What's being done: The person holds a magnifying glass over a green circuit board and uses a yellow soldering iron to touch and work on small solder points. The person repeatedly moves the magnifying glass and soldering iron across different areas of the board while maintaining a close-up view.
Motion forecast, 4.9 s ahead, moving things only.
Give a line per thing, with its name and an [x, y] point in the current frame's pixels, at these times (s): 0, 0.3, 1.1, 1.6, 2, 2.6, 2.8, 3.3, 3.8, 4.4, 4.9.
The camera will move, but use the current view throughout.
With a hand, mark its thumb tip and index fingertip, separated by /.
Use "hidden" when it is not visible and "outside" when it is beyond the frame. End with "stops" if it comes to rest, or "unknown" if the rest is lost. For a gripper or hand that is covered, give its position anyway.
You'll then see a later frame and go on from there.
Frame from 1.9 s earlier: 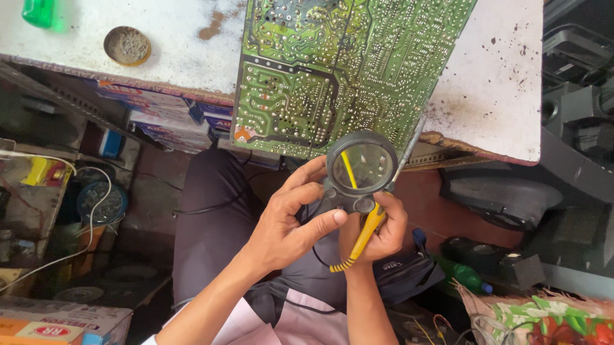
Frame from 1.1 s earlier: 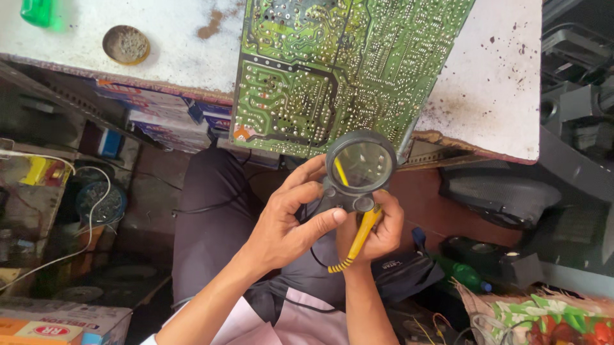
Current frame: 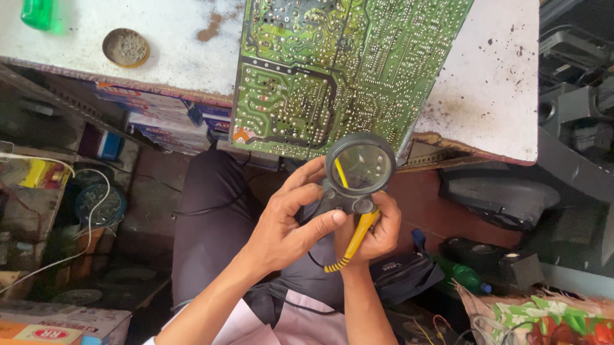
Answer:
yellow soldering iron: [370, 217] [369, 217] [379, 208] [396, 197] [394, 197] [392, 198] [394, 199] [474, 159] [500, 152] [403, 208] [399, 204]
small yellow screwdriver: [343, 179] [341, 180] [351, 179] [370, 172] [370, 171] [368, 172] [370, 171] [457, 126] [465, 118] stops
left hand: [341, 222]/[336, 203] [341, 221]/[335, 203] [342, 221]/[335, 202] [342, 220]/[335, 203] [343, 220]/[339, 201] [343, 220]/[339, 200] [342, 219]/[337, 201] [345, 217]/[342, 193] stops
right hand: [346, 200]/[373, 195] [340, 206]/[371, 198] [359, 195]/[379, 192] [376, 185]/[396, 185] [374, 185]/[393, 183] [375, 185]/[391, 184] [376, 185]/[393, 185] [457, 141]/[477, 139] [489, 156]/[520, 137] [421, 213]/[407, 198] [413, 209]/[401, 193]

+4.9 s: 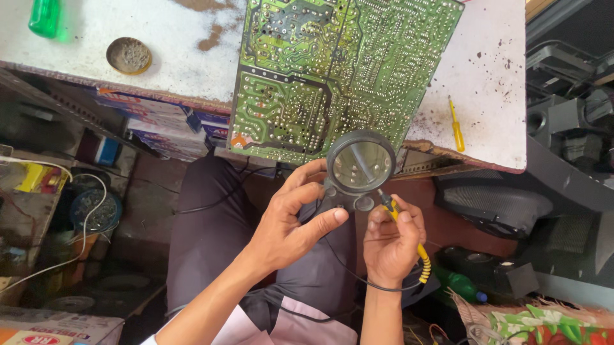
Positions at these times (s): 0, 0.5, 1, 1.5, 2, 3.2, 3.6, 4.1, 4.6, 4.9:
right hand: [407, 215]/[395, 199] [403, 216]/[394, 201] [400, 217]/[391, 201] [401, 217]/[393, 202] [404, 217]/[395, 202] [406, 213]/[396, 199] [406, 213]/[397, 199] [404, 220]/[395, 207] [397, 226]/[393, 212] [397, 225]/[389, 210]

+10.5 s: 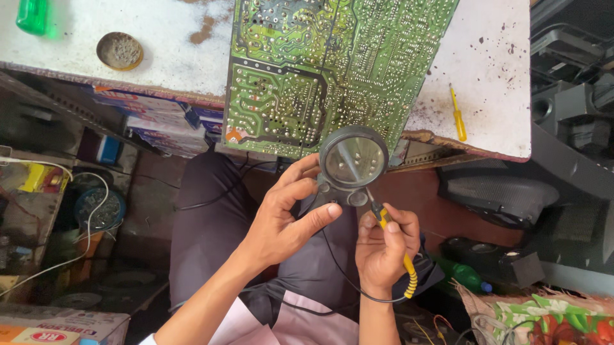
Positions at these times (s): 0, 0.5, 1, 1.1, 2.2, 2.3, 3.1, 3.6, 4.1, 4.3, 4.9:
black magnifying glass: [349, 172] [349, 171] [348, 173] [348, 173] [333, 168] [330, 168] [337, 163] [334, 158] [346, 165] [350, 167] [355, 156]
left hand: [337, 214]/[336, 192] [339, 214]/[336, 193] [337, 214]/[335, 191] [336, 214]/[332, 194] [325, 209]/[330, 184] [322, 207]/[327, 182] [331, 205]/[332, 182] [328, 200]/[327, 184] [335, 207]/[335, 186] [339, 210]/[338, 188] [343, 198]/[333, 187]

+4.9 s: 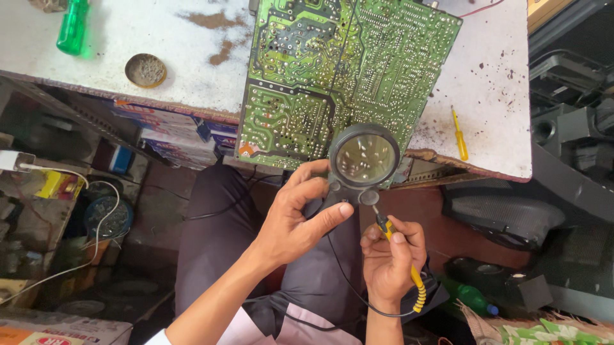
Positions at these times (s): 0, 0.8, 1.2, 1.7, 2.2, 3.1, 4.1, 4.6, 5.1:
black magnifying glass: [360, 172] [362, 173] [358, 170] [358, 169] [319, 168] [332, 169] [332, 129] [150, 131] [84, 75]
yellow soldering iron: [388, 228] [387, 229] [385, 229] [385, 228] [438, 226] [488, 170] [445, 228] [379, 213] [232, 88]
small yellow screwdriver: [460, 135] [460, 135] [460, 135] [460, 135] [460, 135] [466, 142] [396, 221] [310, 224] [146, 95]
left hand: [347, 212]/[338, 200] [350, 214]/[333, 202] [347, 211]/[331, 199] [347, 211]/[333, 198] [314, 211]/[317, 191] [325, 211]/[328, 196] [368, 199]/[350, 157] [227, 166]/[192, 154] [165, 94]/[154, 103]
right hand: [399, 236]/[392, 222] [398, 235]/[391, 222] [397, 235]/[391, 222] [397, 234]/[390, 223] [457, 237]/[447, 218] [469, 158]/[483, 152] [412, 232]/[438, 233] [346, 217]/[369, 214] [215, 99]/[215, 84]

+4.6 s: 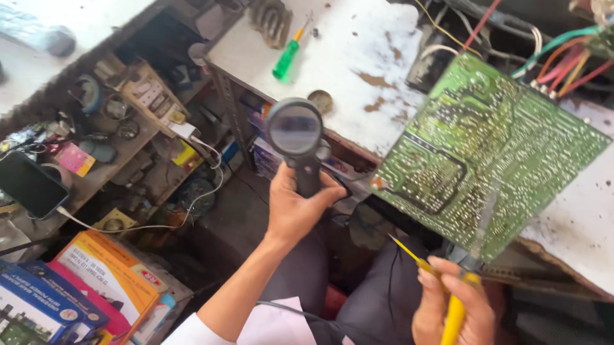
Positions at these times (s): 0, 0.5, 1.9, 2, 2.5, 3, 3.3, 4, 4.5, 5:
black magnifying glass: [298, 142] [269, 89] [285, 84] [284, 104] [432, 224] [454, 234] [453, 232] [463, 235] stops
yellow soldering iron: [468, 281] [383, 132] [427, 182] [447, 207] [551, 294] [528, 267] [523, 261] [523, 261] [526, 271] [511, 266]
small yellow screwdriver: [418, 261] [337, 120] [361, 151] [388, 178] [518, 253] [504, 233] [501, 223] [507, 229] [508, 233] [494, 236]
left hand: [341, 188]/[319, 169] [317, 119]/[303, 122] [325, 119]/[303, 105] [326, 135]/[305, 130] [416, 261]/[410, 239] [437, 270]/[427, 244] [436, 272]/[429, 245] [446, 279]/[441, 250] stops
right hand: [430, 272]/[458, 277] [363, 135]/[371, 125] [397, 182]/[413, 180] [421, 210]/[441, 208] [521, 283]/[549, 292] [498, 260]/[521, 265] [491, 253]/[513, 259] [491, 251]/[510, 258] [494, 260]/[513, 267] [480, 254]/[500, 260]

